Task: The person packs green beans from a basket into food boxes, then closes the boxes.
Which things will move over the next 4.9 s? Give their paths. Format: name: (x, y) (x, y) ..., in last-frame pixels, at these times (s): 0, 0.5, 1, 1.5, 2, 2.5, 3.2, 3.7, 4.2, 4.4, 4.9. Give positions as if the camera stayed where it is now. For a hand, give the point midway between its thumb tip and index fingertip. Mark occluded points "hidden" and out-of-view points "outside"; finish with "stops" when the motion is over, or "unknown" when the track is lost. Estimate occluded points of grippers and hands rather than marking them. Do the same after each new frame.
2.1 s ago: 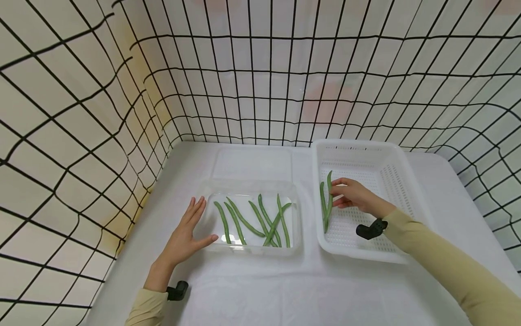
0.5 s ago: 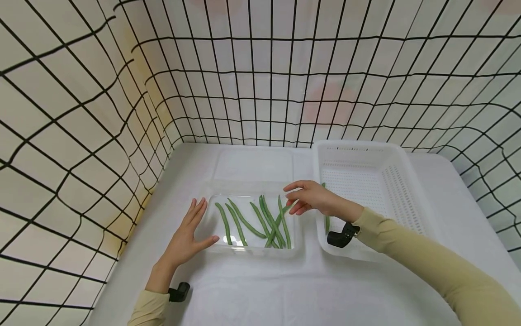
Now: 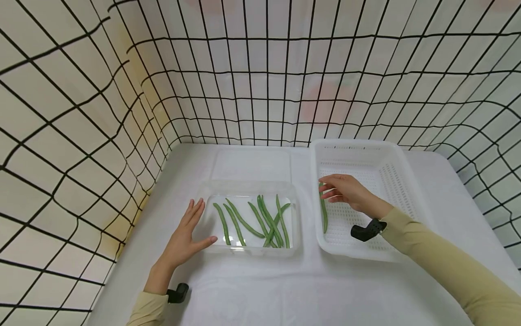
green bean: (324, 207) (324, 207) (323, 208) (323, 208) (324, 199) (312, 189) (268, 208) (264, 224) stops
right hand: (323, 182) (333, 198) (324, 202) (323, 206) (325, 192) (313, 183) (276, 205) (282, 200) (297, 148) (298, 138) (296, 144)

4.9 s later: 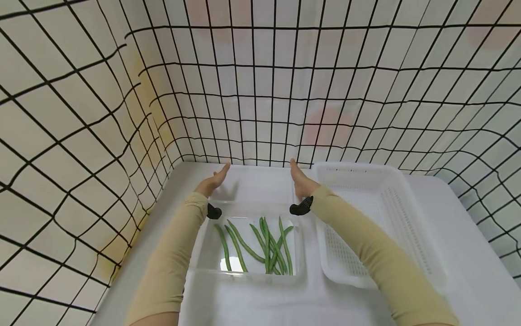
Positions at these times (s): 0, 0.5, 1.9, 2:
translucent plastic food box lid: (256, 189) (256, 188) (253, 172) (253, 168)
right hand: (298, 164) (293, 165) (287, 154) (286, 155)

